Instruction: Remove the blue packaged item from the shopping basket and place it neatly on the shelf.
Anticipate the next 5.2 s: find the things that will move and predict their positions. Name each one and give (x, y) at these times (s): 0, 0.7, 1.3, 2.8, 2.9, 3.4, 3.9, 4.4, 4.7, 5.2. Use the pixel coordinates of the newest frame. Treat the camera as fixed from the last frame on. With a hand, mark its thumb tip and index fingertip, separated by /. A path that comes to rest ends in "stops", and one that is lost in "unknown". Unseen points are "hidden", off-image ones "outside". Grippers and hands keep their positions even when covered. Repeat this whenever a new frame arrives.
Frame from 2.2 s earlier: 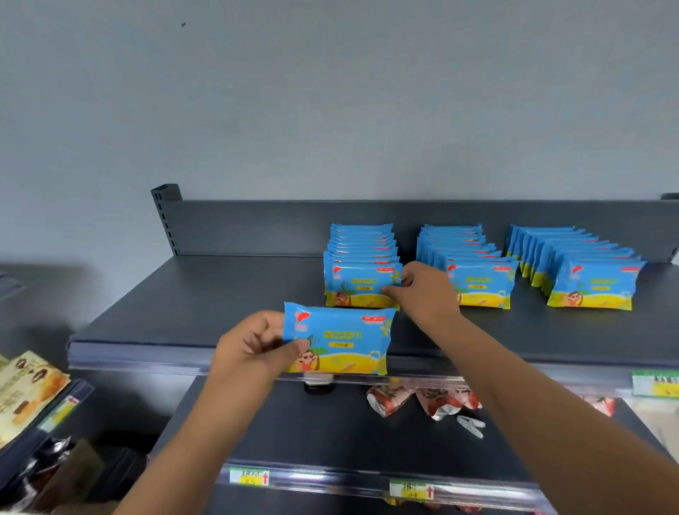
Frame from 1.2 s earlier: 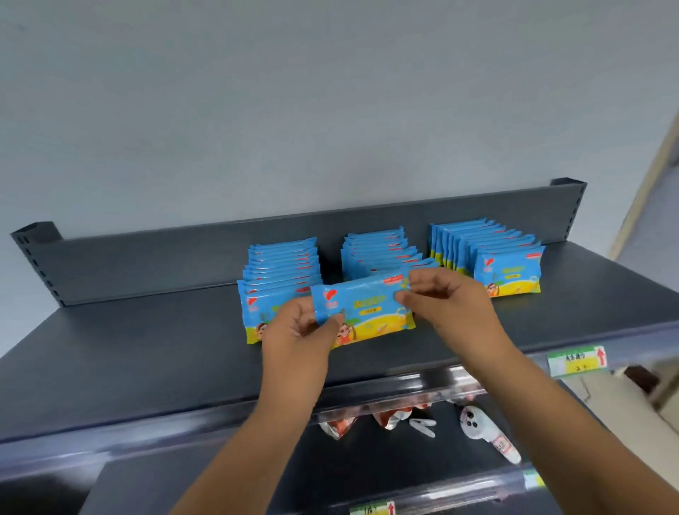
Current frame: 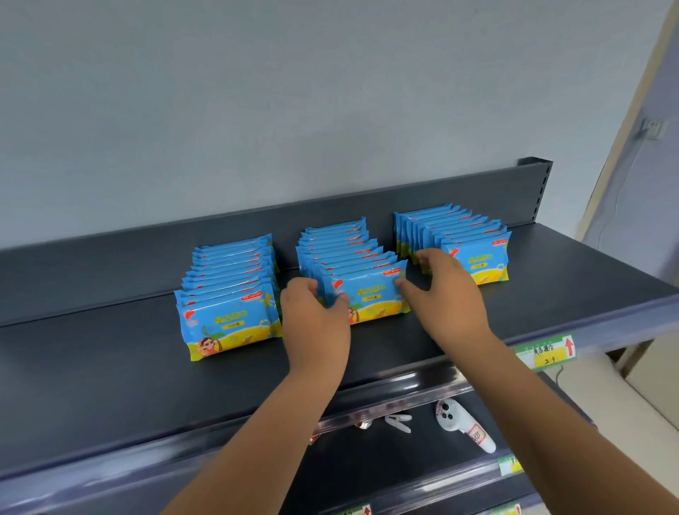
blue and yellow wipes pack: hidden hidden hidden outside outside outside outside (317, 361) (456, 284) (488, 266)
left hand: (342, 293)/(320, 283) (146, 394)/(107, 368) unknown
right hand: (399, 280)/(418, 256) (158, 363)/(180, 325) unknown

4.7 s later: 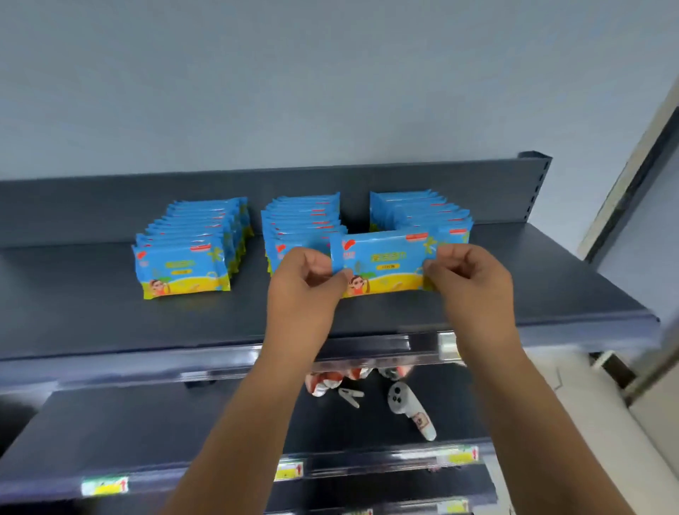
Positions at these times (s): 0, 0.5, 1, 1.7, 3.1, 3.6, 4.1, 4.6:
blue and yellow wipes pack: (385, 262) (440, 254) stops
left hand: (348, 274)/(332, 271) (412, 256)/(400, 254) (418, 245)/(404, 238) (176, 224)/(183, 228) (124, 200)/(176, 208) (126, 202)/(172, 209) (135, 200)/(173, 209) (135, 200)/(175, 210)
right hand: (429, 266)/(436, 256) (479, 252)/(483, 251) (477, 237)/(484, 219) (233, 222)/(232, 207) (229, 195)/(219, 207) (230, 194)/(223, 206) (228, 194)/(202, 207) (216, 191)/(199, 209)

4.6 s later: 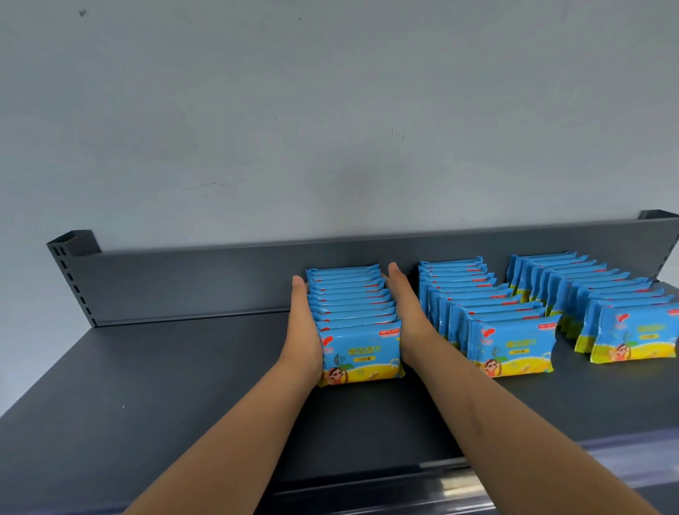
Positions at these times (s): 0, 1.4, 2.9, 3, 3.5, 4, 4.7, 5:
left hand: (305, 278)/(346, 287) (299, 275)/(308, 276) (456, 282)/(489, 290) (458, 282)/(485, 288) (459, 275)/(474, 283) (452, 273)/(468, 280) (450, 274)/(462, 279) (446, 276)/(456, 274)
right hand: (385, 265)/(359, 283) (377, 262)/(369, 277) (525, 267)/(487, 284) (521, 265)/(484, 284) (510, 265)/(479, 280) (508, 264)/(479, 279) (526, 269)/(510, 275) (538, 263)/(523, 265)

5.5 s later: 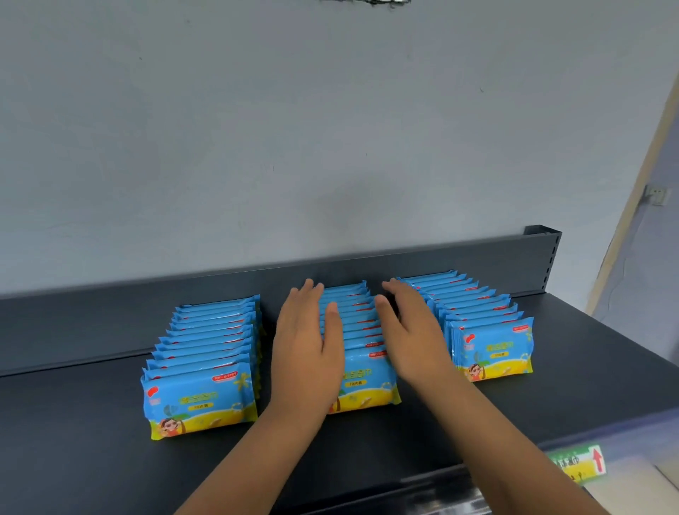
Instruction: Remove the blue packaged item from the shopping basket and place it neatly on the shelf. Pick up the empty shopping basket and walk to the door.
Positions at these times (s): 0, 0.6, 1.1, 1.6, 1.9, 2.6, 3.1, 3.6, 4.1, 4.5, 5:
left hand: (329, 306)/(320, 286) (480, 278)/(464, 272) (441, 296)/(469, 302) (436, 292)/(458, 297) (432, 291)/(445, 293) (427, 298)/(443, 298) (459, 285)/(432, 272) (401, 340)/(348, 319) unknown
right hand: (379, 297)/(381, 282) (530, 267)/(513, 262) (514, 277)/(479, 296) (505, 276)/(470, 295) (502, 276)/(476, 290) (505, 279)/(472, 291) (516, 268)/(497, 271) (419, 305)/(399, 274) unknown

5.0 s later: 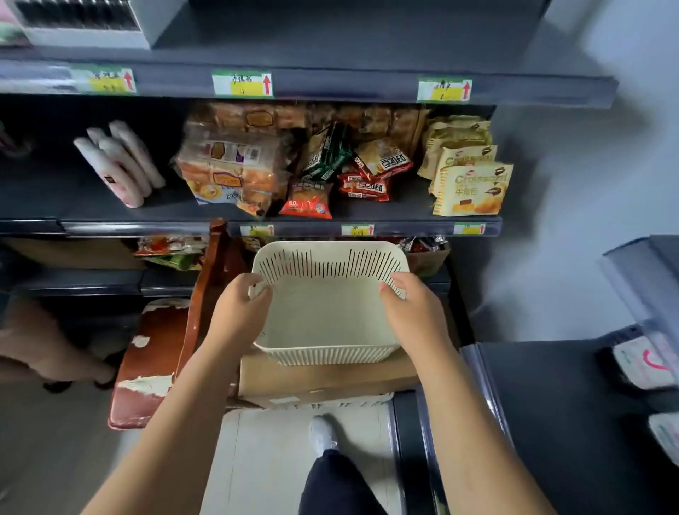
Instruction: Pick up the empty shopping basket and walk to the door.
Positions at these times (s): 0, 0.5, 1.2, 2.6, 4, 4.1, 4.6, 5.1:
white slotted plastic basket: (328, 303) (330, 300) (340, 263) hidden hidden hidden hidden hidden
left hand: (271, 284)/(262, 274) (257, 280)/(263, 287) (257, 209)/(262, 206) unknown
right hand: (385, 281)/(390, 271) (407, 278)/(408, 275) (445, 258)/(439, 278) unknown

